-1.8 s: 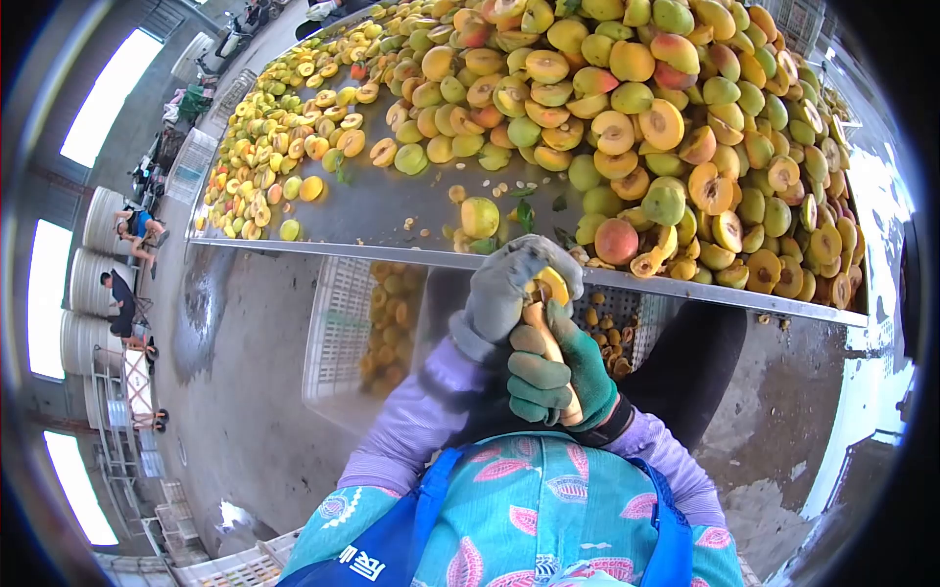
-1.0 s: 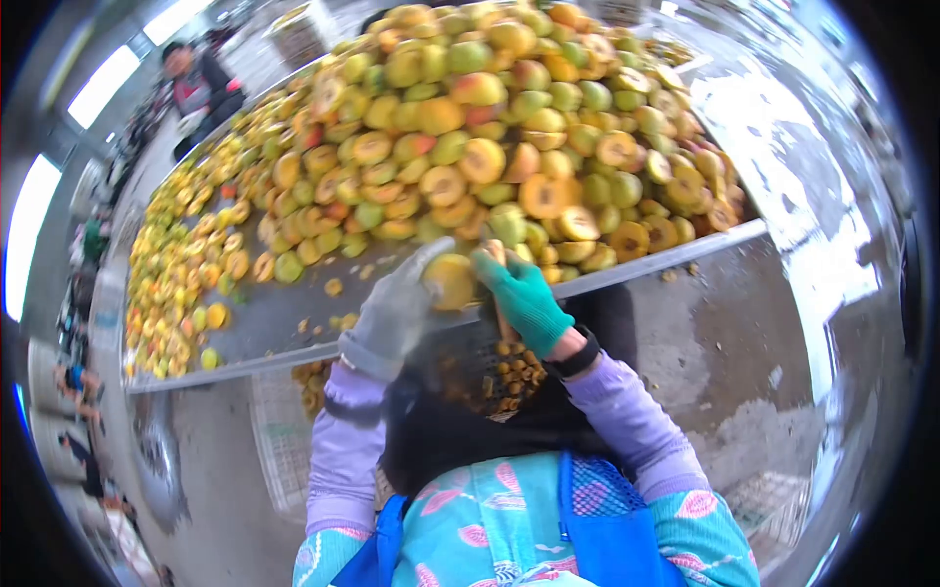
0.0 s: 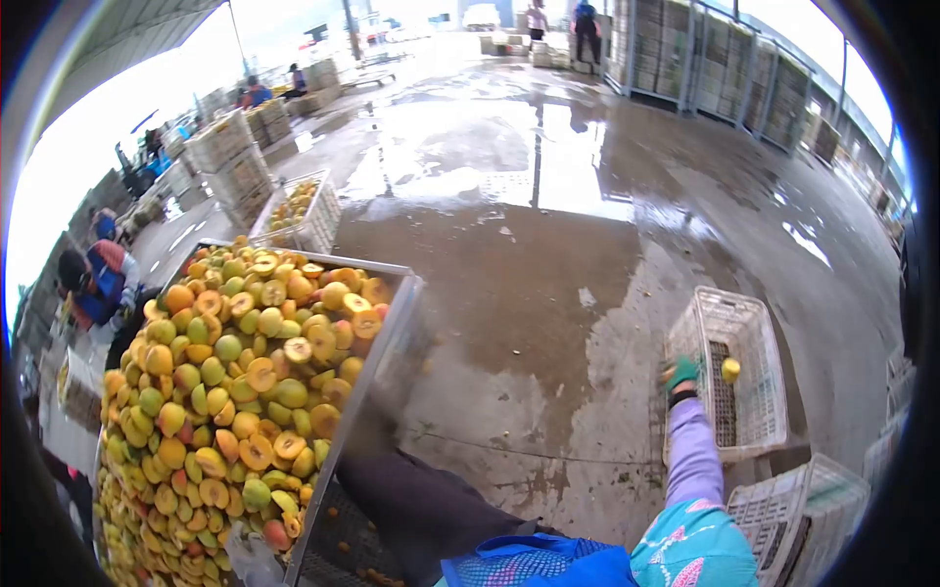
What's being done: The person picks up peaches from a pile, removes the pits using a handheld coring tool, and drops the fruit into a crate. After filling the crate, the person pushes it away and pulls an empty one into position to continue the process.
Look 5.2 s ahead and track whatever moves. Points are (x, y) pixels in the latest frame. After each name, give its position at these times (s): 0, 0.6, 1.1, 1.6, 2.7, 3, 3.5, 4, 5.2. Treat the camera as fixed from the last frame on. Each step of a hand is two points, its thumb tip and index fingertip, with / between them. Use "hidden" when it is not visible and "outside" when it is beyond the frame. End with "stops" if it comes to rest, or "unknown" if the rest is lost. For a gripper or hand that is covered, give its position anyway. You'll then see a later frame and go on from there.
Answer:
wooden-handled coring tool: (671, 373) (293, 537) (306, 506) hidden (296, 584) outside outside outside (285, 565)
yellow-green peach: (730, 370) (714, 405) hidden hidden hidden hidden hidden hidden hidden
yellow-green peach half: hidden hidden (201, 555) (263, 572) outside outside (270, 583) (270, 570) hidden
red-skinned peach half: (276, 534) (276, 534) (276, 534) (276, 534) (276, 534) (276, 534) (276, 534) (276, 534) (252, 564)
left hand: (252, 536)/(235, 523) (240, 538)/(209, 523) (201, 558)/(183, 546) (276, 557)/(260, 534) outside/(255, 577) outside/(257, 580) (250, 581)/(256, 573) (250, 556)/(258, 554) (253, 564)/(241, 551)
right hand: (656, 366)/(654, 363) (263, 533)/(280, 544) (280, 485)/(293, 504) (697, 376)/(704, 376) outside/(299, 584) outside/(302, 585) outside/(305, 586) outside (283, 572)/(288, 562)

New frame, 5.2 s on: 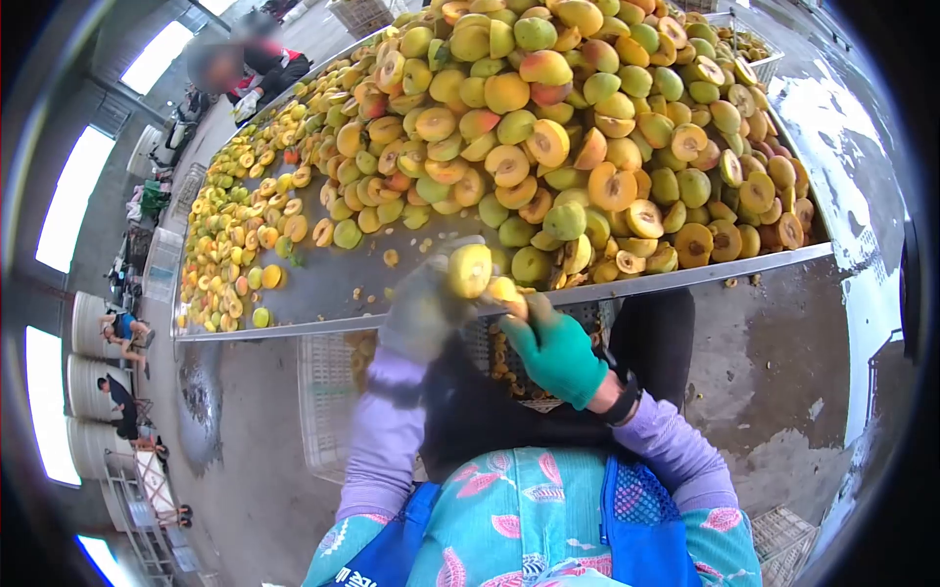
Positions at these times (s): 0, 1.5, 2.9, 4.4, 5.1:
wooden-handled coring tool: (519, 316) (494, 324) (507, 315) (517, 332) (481, 344)
red-skinned peach half: (470, 270) (487, 290) hidden hidden hidden
yellow-green peach half: (496, 260) (496, 260) (492, 284) (509, 273) (469, 282)
left hand: (488, 283)/(484, 253) (466, 264)/(484, 267) (465, 263)/(484, 248) (499, 240)/(513, 249) (447, 271)/(469, 262)
right hand: (510, 323)/(521, 314) (479, 327)/(484, 323) (497, 314)/(496, 318) (499, 292)/(491, 321) (469, 305)/(466, 341)

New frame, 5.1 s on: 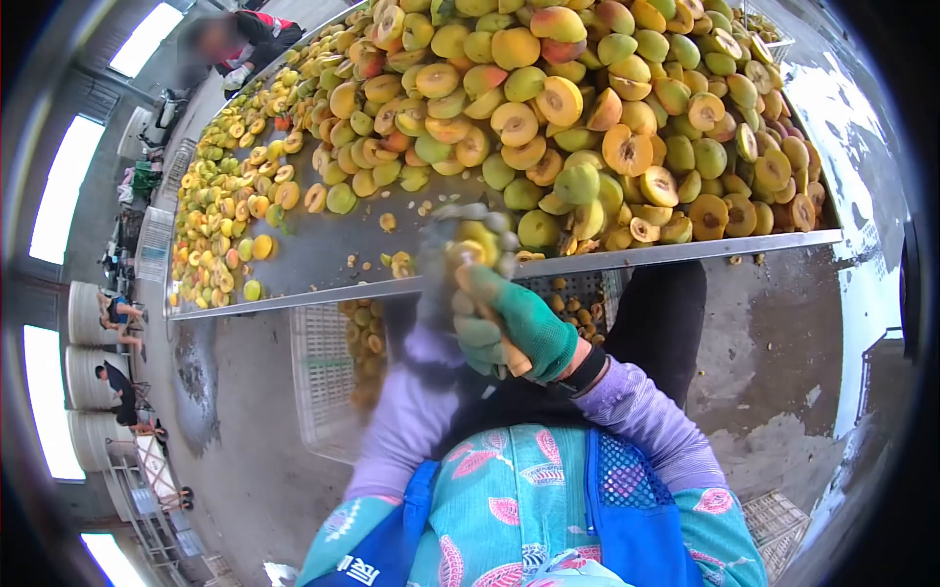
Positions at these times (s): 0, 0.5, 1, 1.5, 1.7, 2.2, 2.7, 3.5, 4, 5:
wooden-handled coring tool: (491, 314) (556, 307) (511, 266) (502, 275) (503, 276) (517, 312) (529, 325) (511, 285) (490, 288) (524, 303)
orange-yellow peach half: hidden hidden (482, 237) (485, 245) (495, 243) (512, 243) hidden hidden hidden hidden
green peach half: (538, 230) (538, 230) (538, 230) (538, 230) (538, 230) (538, 230) (538, 230) (483, 250) (481, 261) (516, 235)
left hand: (452, 232)/(476, 223) (502, 224)/(501, 200) (472, 228)/(487, 209) (458, 220)/(487, 217) (470, 222)/(502, 218) (509, 213)/(518, 220) (366, 269)/(375, 261) (474, 243)/(476, 211) (454, 238)/(487, 230) (506, 195)/(534, 219)
right hand: (478, 271)/(474, 310) (552, 259)/(540, 294) (501, 269)/(513, 276) (490, 275)/(496, 283) (493, 276)/(493, 293) (512, 257)/(491, 295) (519, 283)/(513, 320) (503, 293)/(514, 295) (481, 299)/(490, 301) (519, 252)/(507, 292)

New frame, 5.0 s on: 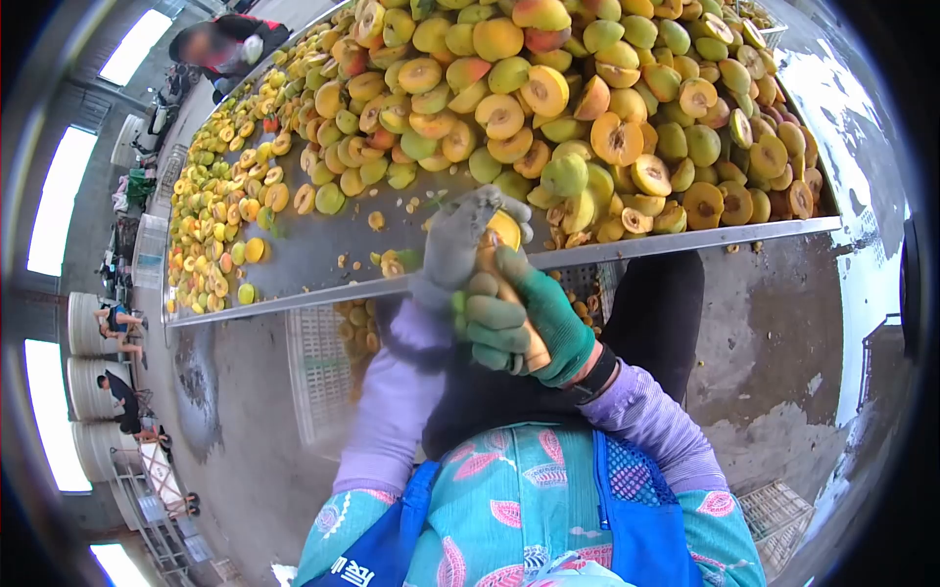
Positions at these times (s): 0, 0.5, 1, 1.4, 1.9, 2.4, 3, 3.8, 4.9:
wooden-handled coring tool: (510, 301) (521, 338) (502, 281) (503, 284) (505, 317) (508, 310) (517, 317) (455, 332) (491, 244)
pale green peach half: (564, 175) (564, 175) (485, 245) (483, 262) (499, 255) (495, 244) (509, 248) (431, 255) hidden
left hand: (488, 190)/(519, 214) (441, 230)/(423, 205) (454, 211)/(500, 201) (449, 224)/(496, 217) (486, 219)/(505, 224) (485, 205)/(503, 218) (509, 213)/(523, 224) (389, 230)/(435, 240) (419, 188)/(462, 182)
right hand: (503, 249)/(491, 290) (516, 296)/(503, 326) (499, 287)/(507, 284) (492, 289)/(495, 293) (492, 279)/(479, 307) (488, 270)/(477, 305) (509, 265)/(501, 307) (447, 280)/(441, 328) (484, 253)/(497, 253)

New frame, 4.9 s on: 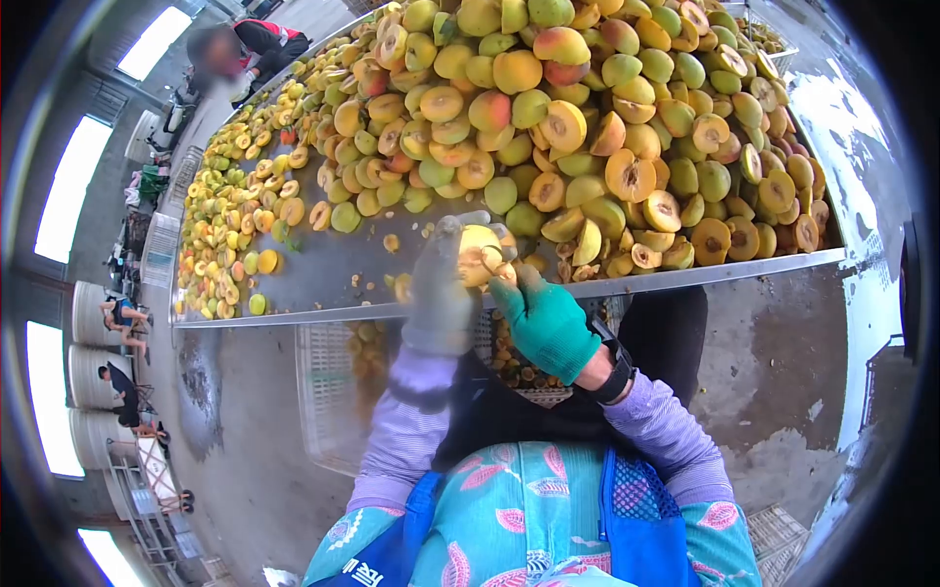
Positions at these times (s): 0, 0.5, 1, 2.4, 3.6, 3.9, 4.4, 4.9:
wooden-handled coring tool: (505, 279) (506, 299) (505, 309) (507, 293) (544, 310) (482, 263) (492, 297) (501, 345)
yellow peach half: (477, 254) (497, 268) (508, 277) hidden hidden hidden hidden hidden
orange peach half: hidden (489, 225) (489, 225) (502, 266) hidden hidden hidden hidden
orange-yellow peach half: (476, 170) (476, 170) (476, 170) (476, 170) (457, 159) (462, 244) (484, 269) (498, 273)
left hand: (440, 222)/(480, 216) (473, 235)/(496, 232) (515, 246)/(516, 252) (470, 242)/(499, 238) (455, 179)/(448, 165) (454, 243)/(458, 223) (458, 240)/(480, 238) (486, 246)/(504, 247)
right hand: (499, 288)/(511, 287) (496, 302)/(496, 310) (498, 300)/(485, 322) (496, 298)/(505, 299) (535, 269)/(524, 296) (475, 270)/(494, 274) (478, 301)/(487, 306) (493, 294)/(473, 336)

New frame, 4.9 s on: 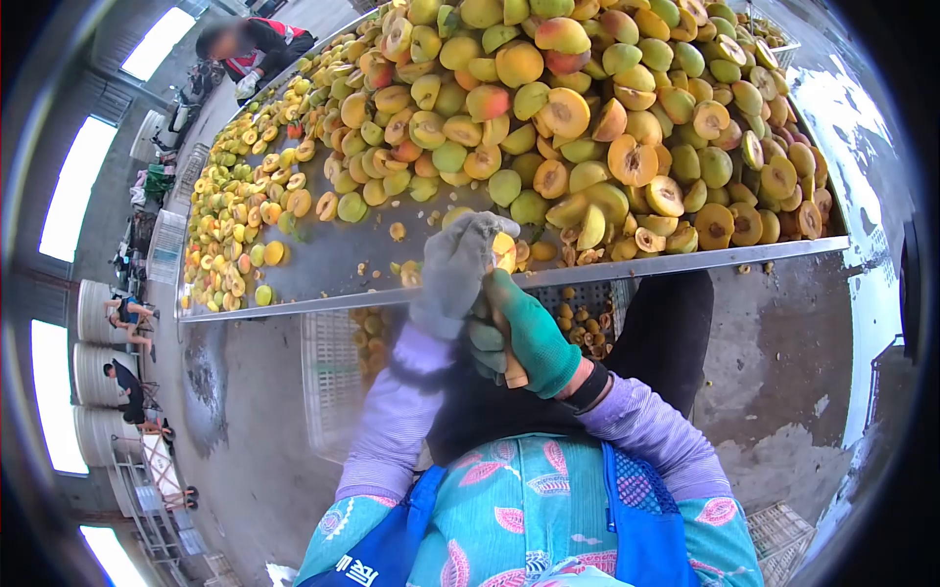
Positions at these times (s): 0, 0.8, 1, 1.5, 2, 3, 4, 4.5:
wooden-handled coring tool: (505, 323) (536, 338) (542, 323) (510, 270) (511, 292) (549, 311) (763, 527) (760, 526)
yellow-green peach half: hidden (462, 223) (472, 231) (497, 251) (508, 262) (563, 238) (770, 551) (743, 564)
left hand: (490, 225)/(508, 227) (376, 273)/(374, 260) (496, 217)/(491, 182) (474, 233)/(487, 221) (488, 227)/(512, 238) (567, 222)/(576, 232) (637, 287)/(629, 263) (530, 262)/(516, 239)
right hand: (498, 271)/(478, 314) (524, 298)/(517, 333) (540, 278)/(530, 311) (501, 275)/(510, 279) (496, 294)/(498, 299) (547, 246)/(540, 286) (782, 533)/(775, 526) (763, 522)/(749, 535)

